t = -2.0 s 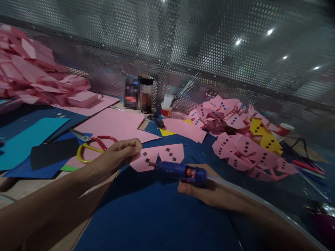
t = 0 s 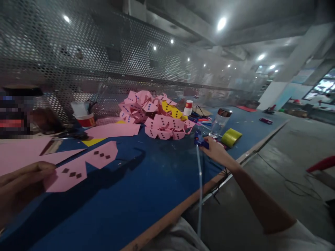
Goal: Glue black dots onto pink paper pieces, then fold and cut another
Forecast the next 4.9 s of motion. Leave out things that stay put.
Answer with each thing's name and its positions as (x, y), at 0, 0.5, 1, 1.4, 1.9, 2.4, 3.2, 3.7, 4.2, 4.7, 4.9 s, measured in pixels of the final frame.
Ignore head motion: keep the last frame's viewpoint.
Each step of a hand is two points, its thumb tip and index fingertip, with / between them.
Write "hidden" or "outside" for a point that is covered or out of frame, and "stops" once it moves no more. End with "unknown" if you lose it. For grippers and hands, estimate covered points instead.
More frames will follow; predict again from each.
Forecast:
blue hot glue gun: (201, 141) (196, 147) (194, 148) stops
pink paper glasses with black dots: hidden (100, 167) (107, 168) (106, 177) (123, 157) (120, 165) (117, 170) stops
right hand: (201, 146)/(203, 139) (197, 149)/(199, 145) (169, 146)/(168, 142) (115, 162)/(112, 163) (129, 151)/(128, 153) (129, 157)/(126, 159) (125, 161)/(123, 163) stops

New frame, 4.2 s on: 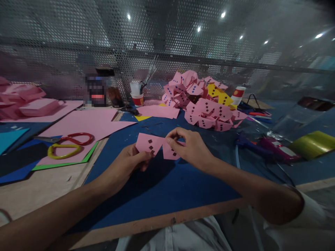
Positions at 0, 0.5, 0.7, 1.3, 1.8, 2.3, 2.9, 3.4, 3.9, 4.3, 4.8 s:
right hand: (169, 139)/(167, 142) (169, 139)/(167, 141) (169, 140)/(167, 142) (168, 140)/(166, 142) (167, 141)/(164, 139) (165, 143)/(164, 142) (164, 145)/(164, 144) stops

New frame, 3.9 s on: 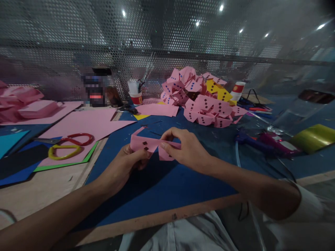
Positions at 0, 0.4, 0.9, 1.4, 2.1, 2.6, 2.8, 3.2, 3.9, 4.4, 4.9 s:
pink paper glasses with black dots: (158, 145) (157, 145) (157, 145) (157, 145) (160, 141) (160, 141) (160, 141) (161, 141) (162, 139) (164, 139) (160, 143)
left hand: (153, 154)/(146, 160) (153, 154)/(146, 160) (152, 154)/(145, 159) (153, 154)/(145, 160) (157, 152)/(150, 154) (154, 150)/(151, 153) (154, 150)/(151, 154) (154, 148)/(151, 152) (152, 148)/(151, 150) (137, 131)/(141, 130) (143, 135)/(145, 136)
right hand: (162, 144)/(162, 144) (162, 144)/(162, 144) (162, 145)/(162, 144) (162, 144)/(162, 144) (166, 139)/(166, 139) (166, 139)/(166, 139) (165, 139)/(165, 140) (167, 138)/(166, 138) (168, 133)/(167, 135) stops

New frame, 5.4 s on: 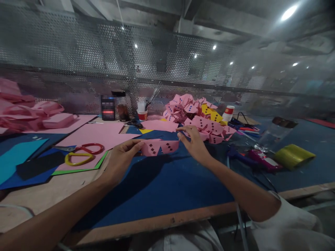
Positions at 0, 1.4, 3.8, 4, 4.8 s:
pink paper glasses with black dots: (160, 146) (160, 150) (171, 133) (191, 119) (215, 113)
right hand: (178, 134)/(176, 131) (172, 144)/(171, 146) (188, 131)/(187, 134) (208, 119)/(206, 121) (226, 111)/(227, 113)

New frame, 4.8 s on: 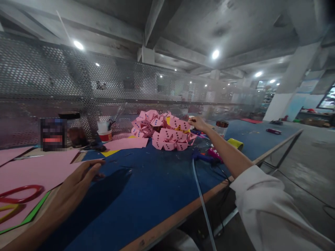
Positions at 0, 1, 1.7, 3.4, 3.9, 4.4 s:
pink paper glasses with black dots: (178, 124) (178, 126) (177, 133) stops
triangular pink paper sheet: (34, 174) (34, 174) (34, 174) (34, 174) (24, 176) (32, 174)
left hand: (101, 163)/(103, 161) (105, 163)/(105, 162) (104, 164)/(105, 163) (101, 167)/(103, 174) (76, 178)/(73, 172) (76, 179)/(73, 174)

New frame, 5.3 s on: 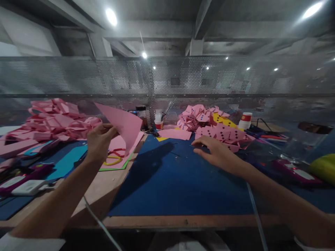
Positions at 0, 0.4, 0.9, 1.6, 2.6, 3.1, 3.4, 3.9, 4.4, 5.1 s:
triangular pink paper sheet: (124, 125) (168, 144) (184, 146) (189, 144) (188, 143) (185, 141) (180, 138) (179, 146) (180, 163) (180, 165)
left hand: (119, 126)/(117, 127) (153, 137)/(149, 138) (170, 143)/(168, 145) (166, 142)/(165, 146) unknown
right hand: (195, 150)/(192, 145) (191, 146)/(188, 137) (194, 144)/(197, 148) (198, 139)/(199, 143) (199, 139)/(200, 143) (198, 141)/(198, 143) (194, 145)/(193, 148) (203, 141)/(206, 125) (191, 176)/(191, 175) (192, 175)/(193, 177)

